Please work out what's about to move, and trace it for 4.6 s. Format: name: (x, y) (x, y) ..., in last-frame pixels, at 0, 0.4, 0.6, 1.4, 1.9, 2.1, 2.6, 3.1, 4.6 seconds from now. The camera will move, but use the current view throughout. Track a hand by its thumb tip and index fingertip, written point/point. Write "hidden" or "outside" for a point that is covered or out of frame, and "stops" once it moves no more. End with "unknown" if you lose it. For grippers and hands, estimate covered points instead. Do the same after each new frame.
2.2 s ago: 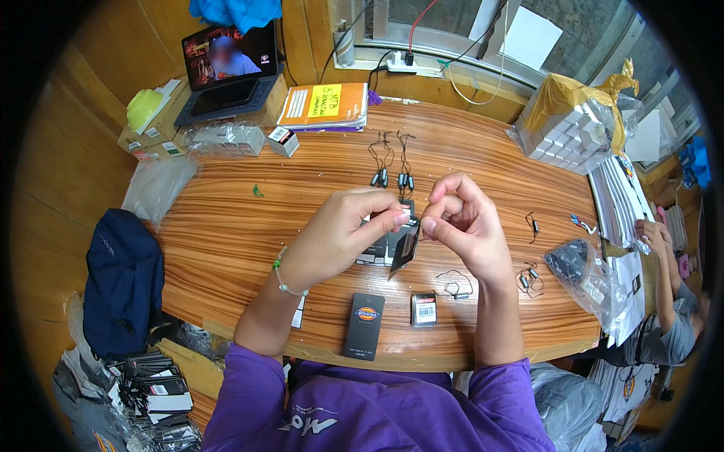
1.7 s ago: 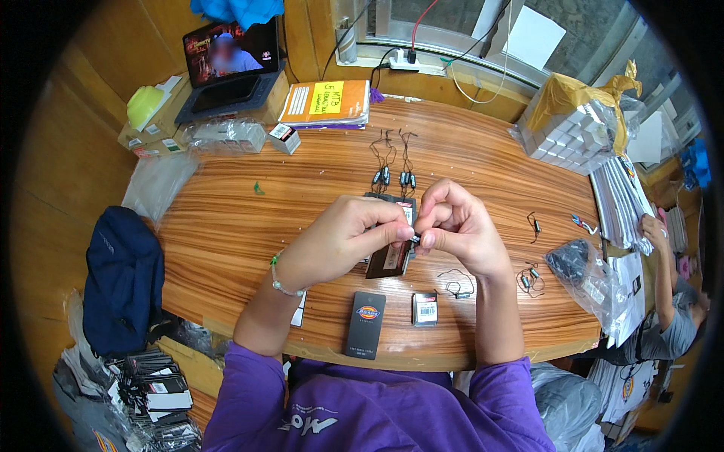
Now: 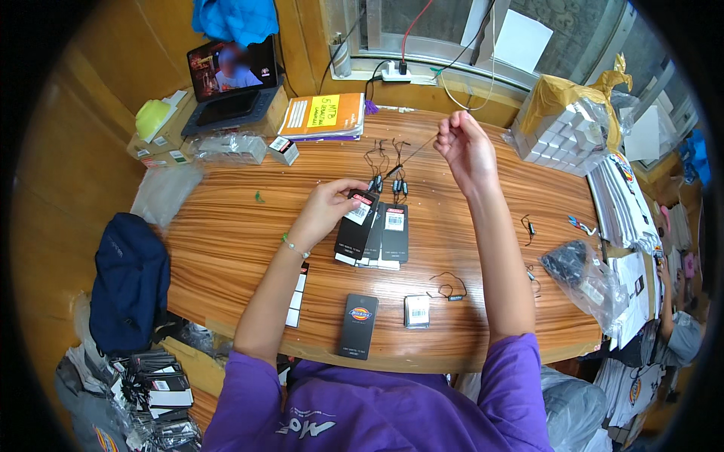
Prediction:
black hang tag set with barcode label and string: (356, 224) (391, 226) (393, 228) (387, 234) stops
black Dickies hang tag: (358, 325) (358, 325) (358, 325) (358, 325) (358, 325) (358, 325) (358, 325) (357, 318) (377, 274)
small barcode tag: (417, 311) (417, 311) (417, 311) (417, 311) (417, 311) (417, 311) (417, 311) (415, 305) (371, 258)
left hand: (362, 204)/(367, 189) (389, 208)/(391, 195) (393, 210)/(394, 193) (333, 260)/(331, 232) (300, 261)/(295, 233) (289, 258)/(286, 233) (331, 263)/(332, 241) (359, 323)/(361, 287) (364, 262)/(365, 235)
right hand: (466, 113)/(459, 125) (439, 92)/(431, 102) (431, 96)/(423, 107) (413, 114)/(418, 109) outside outside (425, 433)/(430, 404) (424, 309)/(428, 284) (461, 267)/(462, 263)

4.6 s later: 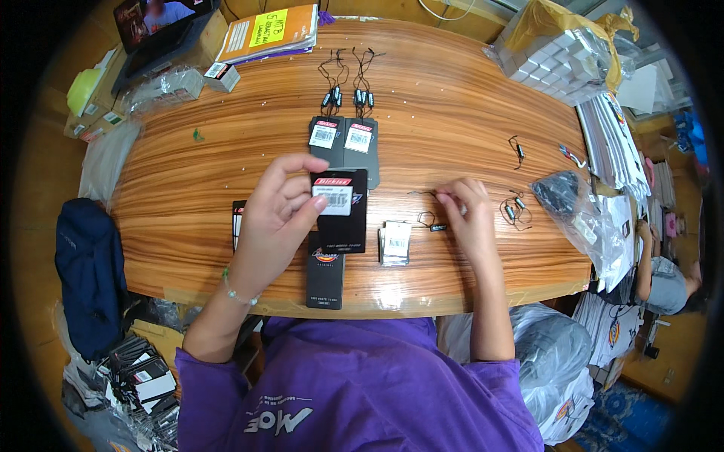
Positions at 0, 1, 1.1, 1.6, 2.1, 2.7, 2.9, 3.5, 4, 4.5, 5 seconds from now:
black Dickies hang tag: (342, 215) (384, 139) (384, 136) (381, 140) (381, 141) (390, 124) (391, 115) (370, 101) (411, 112) (446, 125) (474, 156)
small barcode tag: (333, 194) (389, 128) (387, 128) (385, 125) (387, 128) hidden hidden hidden hidden hidden hidden
black string with plastic seal: (434, 220) (420, 159) (431, 164) hidden hidden (398, 160) (395, 157) (418, 148) (437, 142) (460, 122) (502, 154)
narrow black tag with white panels: (239, 224) (239, 224) (239, 224) (239, 224) (239, 224) (239, 224) (239, 224) (239, 224) (239, 224) (239, 224) (243, 239)
left hand: (324, 199)/(322, 164) (385, 132)/(382, 98) (382, 131)/(380, 98) (382, 135)/(381, 107) (383, 134)/(380, 107) (388, 142)/(394, 115) (379, 136)/(394, 115) (391, 148)/(403, 137) (396, 159)/(410, 150) (276, 186)/(274, 143) (240, 223)/(231, 195)
right hand: (444, 197)/(445, 192) (429, 116)/(429, 104) (425, 117)/(425, 108) (411, 122)/(414, 122) (412, 125)/(414, 124) (406, 124)/(411, 125) (411, 112)/(408, 106) (423, 115)/(421, 117) (487, 89)/(479, 90) (507, 103)/(505, 79) (534, 106)/(530, 91)

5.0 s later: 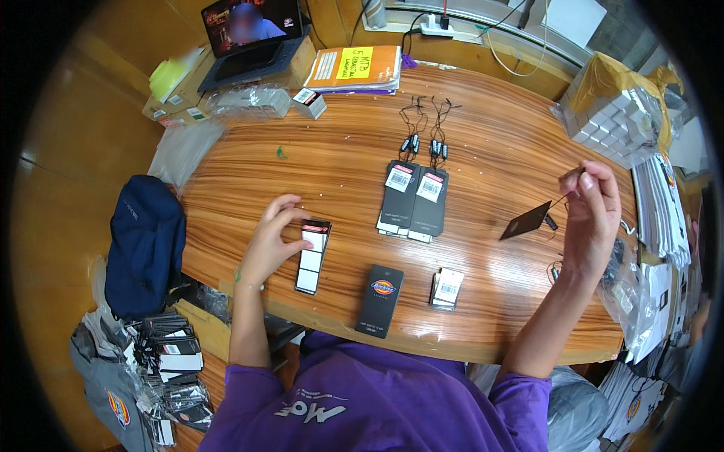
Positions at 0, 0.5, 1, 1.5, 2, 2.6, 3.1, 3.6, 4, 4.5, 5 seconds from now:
black Dickies hang tag: (526, 221) (474, 241) (482, 244) (476, 235) (463, 244) (488, 247) (445, 216) (469, 226) (458, 233) (456, 244) (451, 247)
black string with plastic seal: (552, 219) (484, 251) (494, 231) (502, 211) (510, 191) (510, 209) (492, 194) (492, 216) (467, 218) stops
narrow black tag with white panels: (312, 257) (452, 218) (476, 202) (448, 185) (461, 196) (477, 211) (494, 154) hidden hidden hidden hidden
left hand: (310, 241)/(307, 215) (442, 198)/(438, 169) (462, 205)/(467, 185) (466, 207)/(480, 195) (445, 205)/(462, 201) (461, 212)/(469, 194) (436, 196)/(440, 186) (451, 203)/(455, 185) (456, 212)/(460, 192) (455, 219)/(461, 201) (454, 227)/(461, 209)
right hand: (583, 178)/(581, 163) (484, 201)/(490, 187) (489, 201)/(497, 186) (491, 191)/(486, 185) (574, 163)/(564, 164) (562, 183)/(551, 182) (558, 173)/(546, 173) (514, 184)/(507, 177) (478, 217)/(482, 189) (473, 214)/(481, 193) (471, 215)/(482, 196)

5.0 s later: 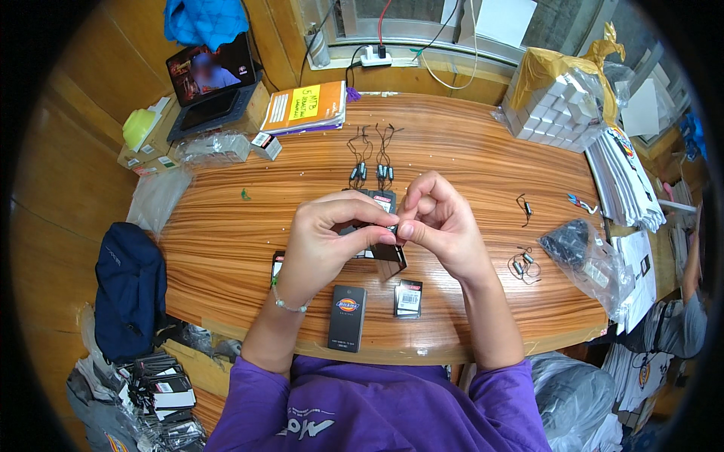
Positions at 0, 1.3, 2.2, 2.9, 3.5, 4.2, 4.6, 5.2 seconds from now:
black Dickies hang tag: (388, 254) (363, 232) (391, 233) (337, 217) (354, 222) stops
small barcode tag: hidden hidden (406, 218) (344, 200) (357, 204) stops
black string with plastic seal: (396, 229) hidden (423, 179) (371, 156) (359, 167) (360, 170) (360, 170) hidden
small barcode tag: (408, 298) (408, 298) (408, 298) (408, 298) (408, 298) (408, 298) (408, 298) (382, 330)
left hand: (389, 237)/(391, 220) (360, 192)/(355, 179) (395, 210)/(377, 177) (343, 195)/(339, 175) (351, 203)/(332, 172) (338, 293)/(331, 257) (349, 318)/(344, 279) (345, 312)/(345, 289)
right hand: (399, 224)/(409, 205) (372, 232)/(384, 183) (411, 183)/(390, 180) (408, 100)/(388, 110) (364, 113)/(359, 123) (380, 109)/(380, 105) (413, 298)/(420, 276) (387, 321)/(388, 303)

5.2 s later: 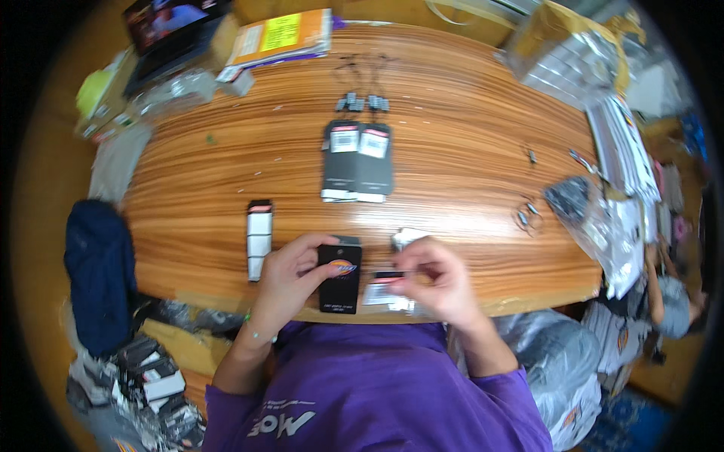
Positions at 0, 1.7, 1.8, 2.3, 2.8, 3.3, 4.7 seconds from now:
black Dickies hang tag: (339, 278) (410, 297) (413, 302) (395, 234) (399, 236) (404, 230) (377, 208)
small barcode tag: (385, 290) (414, 291) (418, 294) (395, 231) (400, 232) hidden hidden
black string with plastic seal: (523, 218) (450, 257) (441, 252) (457, 201) (435, 243) (438, 242) hidden
left hand: (338, 269)/(336, 242) (416, 285)/(425, 275) (416, 289)/(424, 281) (384, 231)/(385, 211) (389, 234)/(394, 216) (393, 241)/(401, 226) (400, 258)/(411, 252)
right hand: (389, 279)/(390, 257) (500, 252)/(494, 235) (486, 242)/(484, 230) (456, 228)/(451, 210) (416, 234)/(428, 216) (417, 234)/(426, 215) (423, 231)/(427, 230)

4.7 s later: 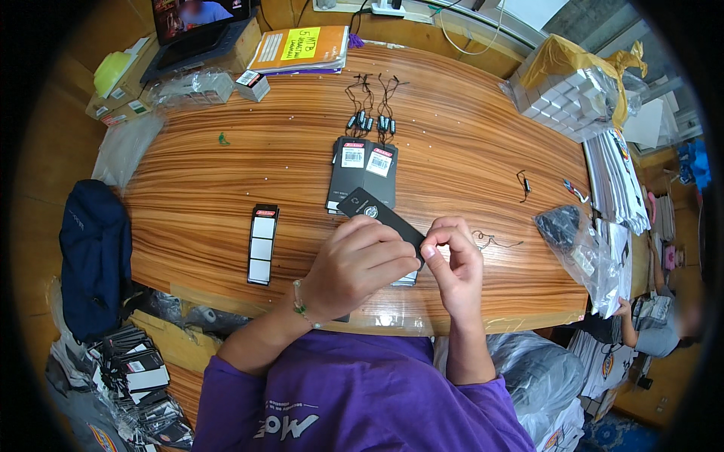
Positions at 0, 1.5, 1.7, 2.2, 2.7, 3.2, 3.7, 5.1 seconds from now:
black Dickies hang tag: (382, 221) (431, 278) (434, 286) (438, 282) (442, 278) (443, 287) (445, 297) (409, 274)
black string with plastic seal: hidden (419, 292) (420, 293) (418, 288) (421, 296) (457, 258) (449, 265) hidden
narrow black tag with white panels: (262, 244) (335, 263) (393, 264) (421, 258) (378, 231) (377, 229) hidden hidden
left hand: (401, 270)/(411, 264) (334, 248)/(331, 222) (397, 254)/(395, 236) (413, 269)/(418, 251) (422, 276)/(436, 264) (424, 284)/(437, 274) (410, 270)/(413, 268) (424, 273)/(417, 259)
right hand: (422, 247)/(426, 246) (435, 284)/(447, 265) (424, 270)/(435, 253) (432, 260)/(445, 238) (450, 255)/(446, 252) (480, 244)/(479, 246) (524, 232)/(517, 226) (527, 237)/(522, 231)

